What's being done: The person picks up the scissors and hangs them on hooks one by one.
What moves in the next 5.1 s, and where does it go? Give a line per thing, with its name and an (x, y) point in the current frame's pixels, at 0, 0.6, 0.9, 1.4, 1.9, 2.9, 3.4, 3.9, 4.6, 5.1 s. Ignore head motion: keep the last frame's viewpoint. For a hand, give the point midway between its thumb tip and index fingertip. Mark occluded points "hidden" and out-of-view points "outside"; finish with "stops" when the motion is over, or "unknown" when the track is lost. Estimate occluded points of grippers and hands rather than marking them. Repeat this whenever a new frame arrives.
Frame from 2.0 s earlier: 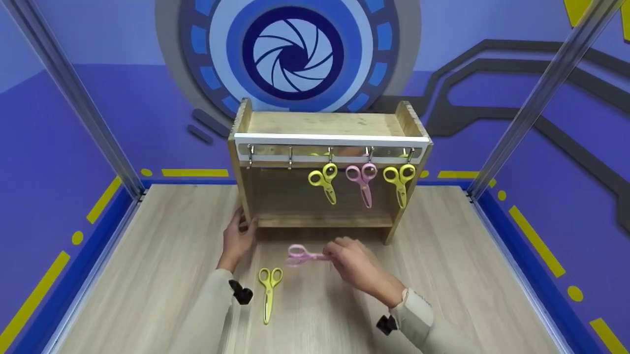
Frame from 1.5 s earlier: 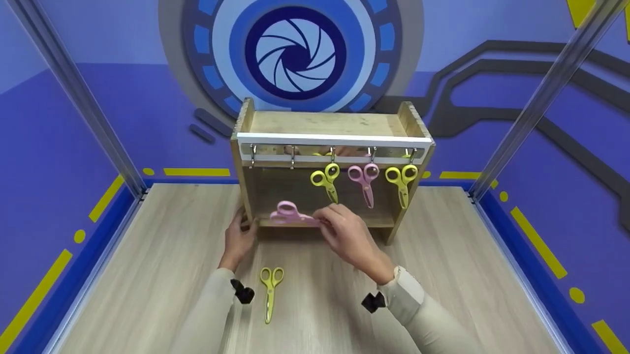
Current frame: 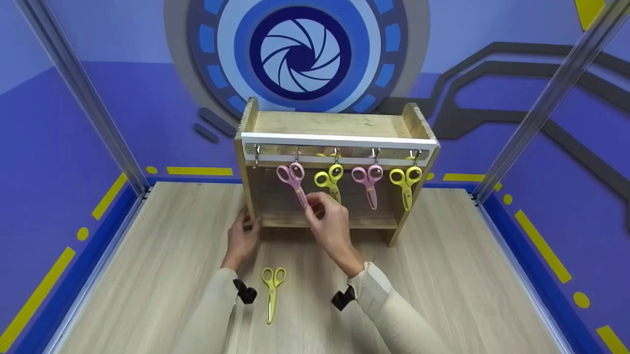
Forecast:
yellow scissors: (273, 290) (273, 290) (273, 290) (273, 290) (273, 290) (273, 290) (273, 290) (271, 290) (279, 292) (285, 297)
right hand: (309, 207) (308, 204) (308, 204) (307, 205) (308, 205) (291, 252) (275, 282) (268, 299) (278, 308) (300, 307)

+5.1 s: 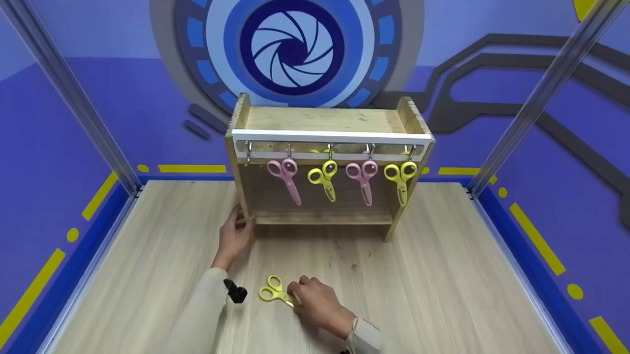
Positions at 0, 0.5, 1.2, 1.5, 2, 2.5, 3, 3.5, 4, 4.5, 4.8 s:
yellow scissors: (281, 295) (280, 297) (280, 291) (280, 289) (280, 290) (285, 267) (275, 233) (260, 199) (253, 185) stops
right hand: (296, 304) (301, 298) (301, 292) (302, 292) (302, 293) (308, 272) (301, 241) (283, 216) (272, 206) stops

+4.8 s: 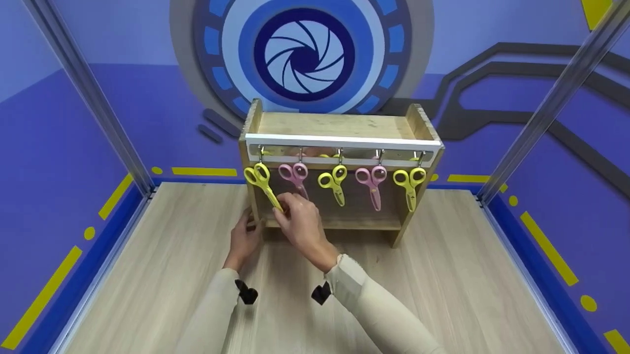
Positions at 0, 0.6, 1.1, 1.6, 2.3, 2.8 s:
right hand: (280, 209) (274, 207) (275, 206) (274, 205) (283, 216) (301, 239)

